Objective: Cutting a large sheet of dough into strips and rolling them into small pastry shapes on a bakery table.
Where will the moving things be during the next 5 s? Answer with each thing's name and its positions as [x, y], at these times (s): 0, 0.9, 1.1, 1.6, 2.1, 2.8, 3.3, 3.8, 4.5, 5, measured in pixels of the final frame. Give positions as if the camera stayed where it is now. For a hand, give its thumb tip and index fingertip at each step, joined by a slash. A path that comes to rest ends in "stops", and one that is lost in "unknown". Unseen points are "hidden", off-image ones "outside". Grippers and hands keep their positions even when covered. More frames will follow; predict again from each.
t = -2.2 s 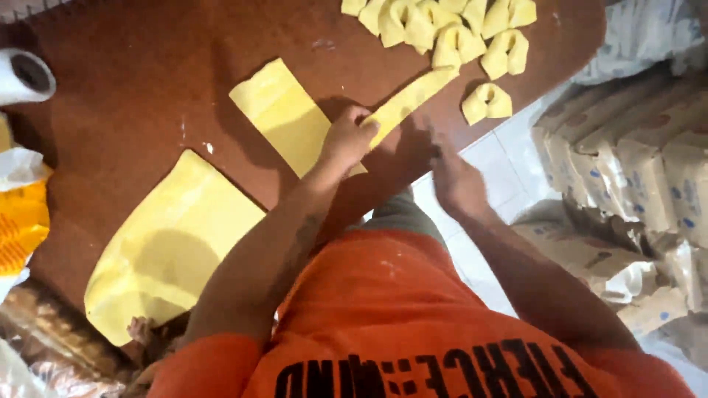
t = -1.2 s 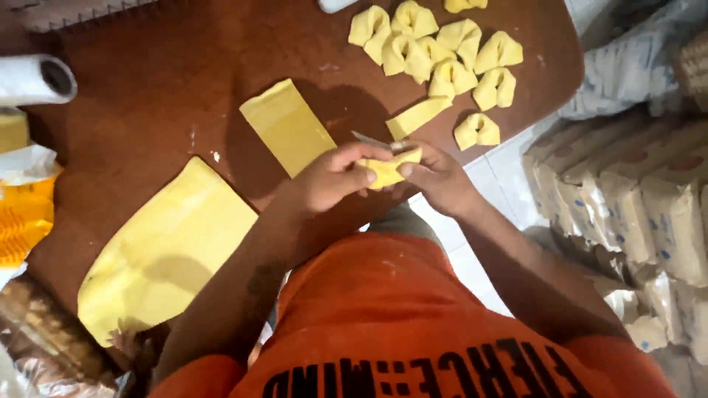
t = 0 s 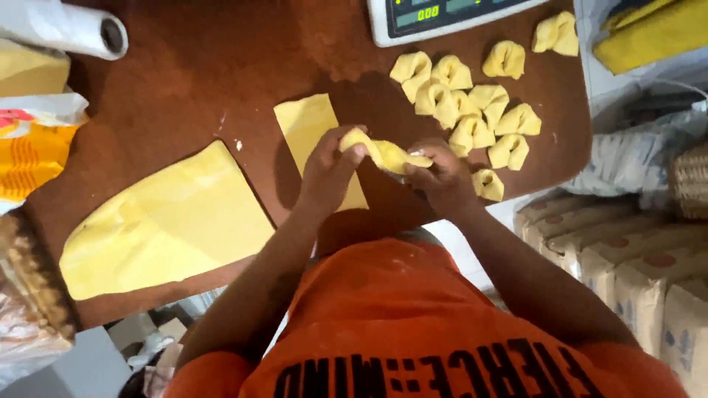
small knife with black handle: [398, 177] [398, 177] [398, 177] [398, 177] [398, 177] [403, 179] [407, 181] [341, 139] [337, 205] [339, 216]
short dough strip for a bow: [385, 154] [335, 61] [338, 67] stops
short dough strip for a folded pastry: [430, 162] [430, 162] [409, 159] [420, 173] [413, 183] [418, 141] [422, 148] stops
rectangular dough strip: [310, 135] [310, 135] [310, 135] [310, 135] [310, 135] [310, 135] [338, 159] [317, 158] [317, 170] [306, 158]
left hand: [364, 143]/[360, 128] [325, 36]/[296, 35] [318, 90]/[301, 82] [409, 213]/[406, 157] [367, 194]/[372, 186] [404, 173]/[411, 148] [316, 141]/[305, 113] [313, 130]/[306, 99] [309, 127]/[304, 98] [327, 215]/[352, 204]
right hand: [403, 169]/[409, 156] [360, 94]/[357, 100] [416, 169]/[413, 151] [432, 178]/[443, 152] [454, 167]/[466, 163] [432, 161]/[429, 151] [420, 198]/[418, 175] [351, 159]/[348, 155] [353, 231]/[347, 206] [346, 237]/[347, 216]

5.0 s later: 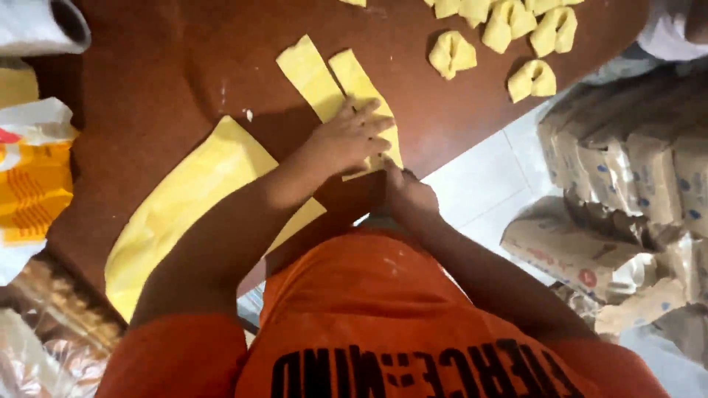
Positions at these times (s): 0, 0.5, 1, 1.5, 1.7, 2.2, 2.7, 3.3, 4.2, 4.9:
small knife with black handle: [383, 158] [428, 202] [477, 157] [463, 150] [462, 150] [450, 172] [428, 120] stops
cut dough strip for a bow: [368, 99] [381, 125] [437, 169] [443, 138] [435, 140] [398, 131] [397, 174] [356, 66] [321, 17] [321, 17]
short dough strip for a bow: hidden hidden hidden hidden hidden [478, 125] [478, 125] [472, 129] [464, 134] [415, 192]
left hand: [364, 165]/[388, 144] [376, 122]/[389, 91] [456, 173]/[457, 159] [438, 143]/[424, 132] [441, 141]/[430, 128] [409, 127]/[396, 118] [412, 149]/[406, 128] [324, 41]/[361, 23] [418, 162]/[422, 131] [398, 195]/[430, 190]
right hand: [394, 181]/[388, 158] [439, 231]/[445, 211] [469, 174]/[459, 169] [479, 192]/[463, 171] [472, 193]/[470, 153] [447, 223]/[455, 181] [415, 180]/[416, 154] [356, 39]/[356, 40] [476, 143]/[492, 129] [430, 209]/[432, 175]

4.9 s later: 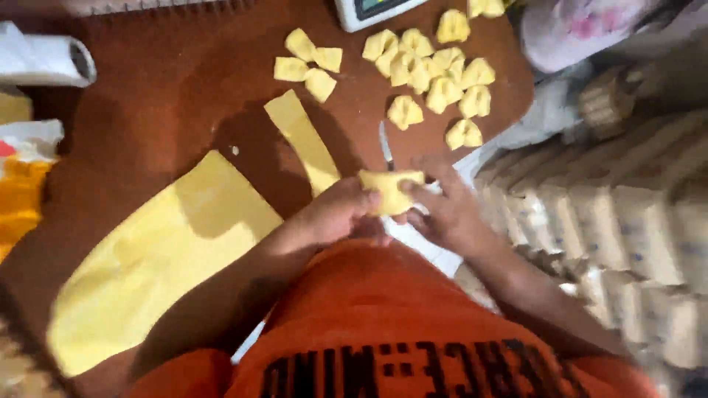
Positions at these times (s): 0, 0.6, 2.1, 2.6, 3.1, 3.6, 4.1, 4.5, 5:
small knife with black handle: [387, 153] [387, 153] [381, 161] [354, 155] [280, 123] [300, 150] [310, 183] [329, 201] [376, 235]
rectangular dough strip: [305, 142] [305, 142] [313, 153] [312, 150] [291, 115] [298, 132] [307, 145] stops
short dough strip for a bow: [391, 190] [364, 231] [312, 27] stops
thin dough strip for a spiral: hidden hidden hidden hidden hidden hidden [280, 126] [280, 126] [299, 154]
left hand: [378, 193]/[400, 192] [344, 226]/[348, 217] [291, 113]/[284, 97] [274, 114]/[267, 101] [268, 114]/[268, 115] [282, 103]/[275, 99] [311, 179]/[318, 165] [310, 183]/[318, 163] [325, 210]/[309, 206]
right hand: [399, 212]/[400, 183] [373, 213]/[370, 214] [390, 177]/[392, 163] [358, 179]/[370, 169] [290, 137]/[281, 119] [311, 177]/[305, 147] [317, 191]/[316, 177] [341, 232]/[335, 205] [389, 261]/[384, 231]

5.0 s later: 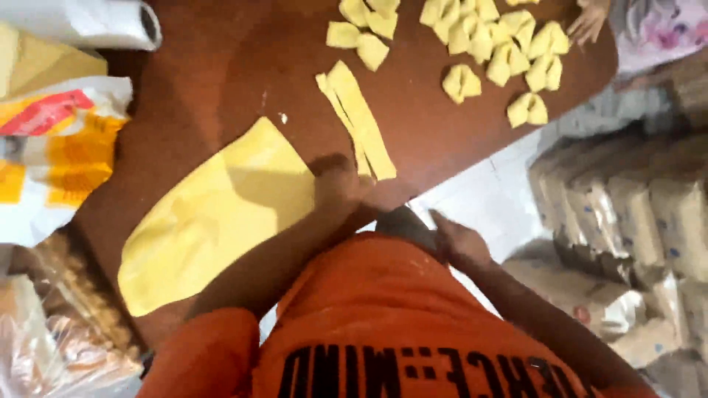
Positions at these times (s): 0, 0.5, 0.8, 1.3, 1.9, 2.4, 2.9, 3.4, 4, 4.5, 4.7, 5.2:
small knife with black handle: [423, 216] [451, 109] [446, 120] stops
thin dough strip for a spiral: [347, 127] [346, 123] [399, 153] [390, 188] [368, 221] [382, 242] [376, 198] [355, 201] [351, 205] [320, 178] [333, 174] [316, 182]
left hand: [371, 186]/[354, 181] [355, 152]/[347, 143] [394, 159]/[397, 136] [382, 220]/[369, 181] [342, 244]/[331, 222] [377, 264]/[372, 224] [383, 251]/[350, 199] [342, 227]/[327, 187] [350, 248]/[309, 196] [298, 196]/[294, 156] [318, 205]/[306, 148] [295, 187]/[290, 159]
right hand: [435, 243]/[431, 211] [425, 158]/[424, 123] [393, 145]/[375, 123] [409, 191]/[403, 174] [383, 242]/[380, 217] [392, 244]/[383, 228] [390, 203]/[389, 166] [397, 226]/[375, 187] [367, 213]/[351, 176] [359, 210]/[351, 165] [345, 200]/[353, 149] [341, 210]/[333, 155]

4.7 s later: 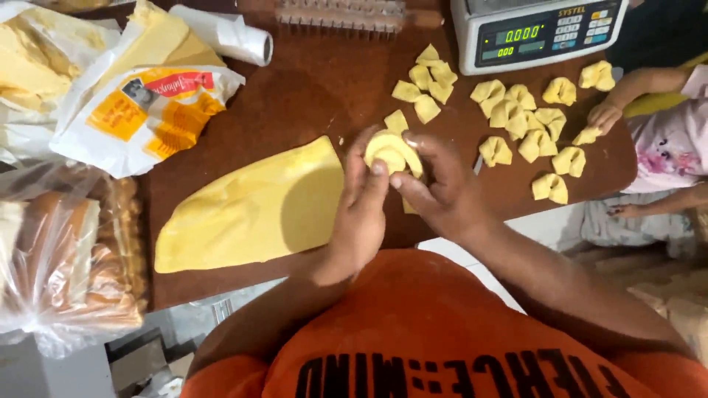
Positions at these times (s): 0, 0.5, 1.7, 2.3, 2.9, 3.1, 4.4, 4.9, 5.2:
small knife with black handle: [478, 166] [478, 166] [478, 166] [478, 166] [478, 166] [478, 166] [503, 204] [473, 170] [429, 156]
rectangular dough strip: [397, 124] [397, 124] [397, 124] [397, 124] [397, 124] [397, 124] [440, 150] [431, 147] [407, 161]
thin dough strip for a spiral: [389, 154] [375, 156] [386, 166] [383, 172] [367, 165] [339, 144] [319, 116] stops
left hand: [378, 162]/[375, 130] [363, 148]/[363, 132] [382, 180]/[379, 144] [373, 187]/[371, 160] [371, 176]/[354, 136] [342, 144]/[331, 124] [439, 138]/[430, 135] [398, 167]/[390, 161] [388, 167]/[383, 163]
right hand: [390, 181]/[408, 141] [384, 189]/[391, 143] [403, 165]/[411, 148] [414, 172]/[413, 148] [386, 181]/[385, 165] [396, 189]/[399, 171] [497, 221]/[499, 212] [471, 186]/[468, 169] [441, 190]/[434, 162]

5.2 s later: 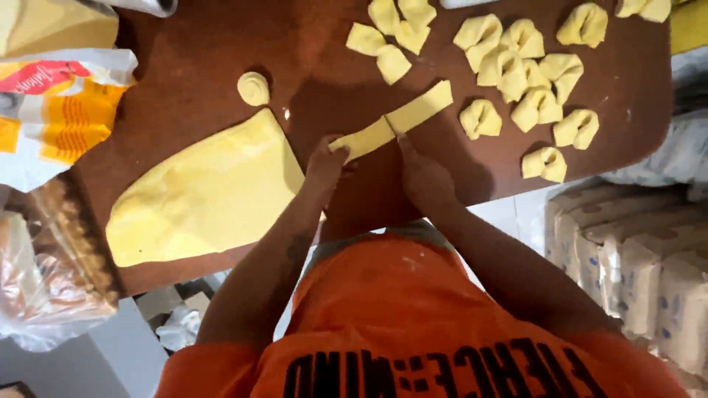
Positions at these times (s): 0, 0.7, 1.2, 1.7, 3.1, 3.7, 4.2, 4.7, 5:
small knife with black handle: [395, 133] [414, 156] [427, 171] [427, 171] hidden [407, 153] [418, 174] [290, 164] [256, 134]
rectangular dough strip: [371, 137] [371, 163] [422, 111] [387, 41] [387, 41] hidden hidden hidden hidden
short dough strip: [420, 108] [420, 108] [420, 108] [406, 121] [434, 148] [379, 62] [379, 62] [379, 62] hidden
left hand: [347, 146]/[344, 137] [359, 156]/[366, 139] [402, 121]/[409, 117] [379, 104]/[372, 82] [432, 137]/[434, 137] [352, 84]/[343, 48] [249, 135]/[239, 118] [236, 136]/[236, 126] [242, 135]/[238, 125]
right hand: [412, 170]/[404, 135] [383, 186]/[401, 162] [423, 99]/[420, 101] [430, 100]/[437, 73] [437, 117]/[433, 128] [407, 141]/[413, 129] [424, 197]/[428, 193] [297, 188]/[307, 179] [272, 166]/[265, 139]

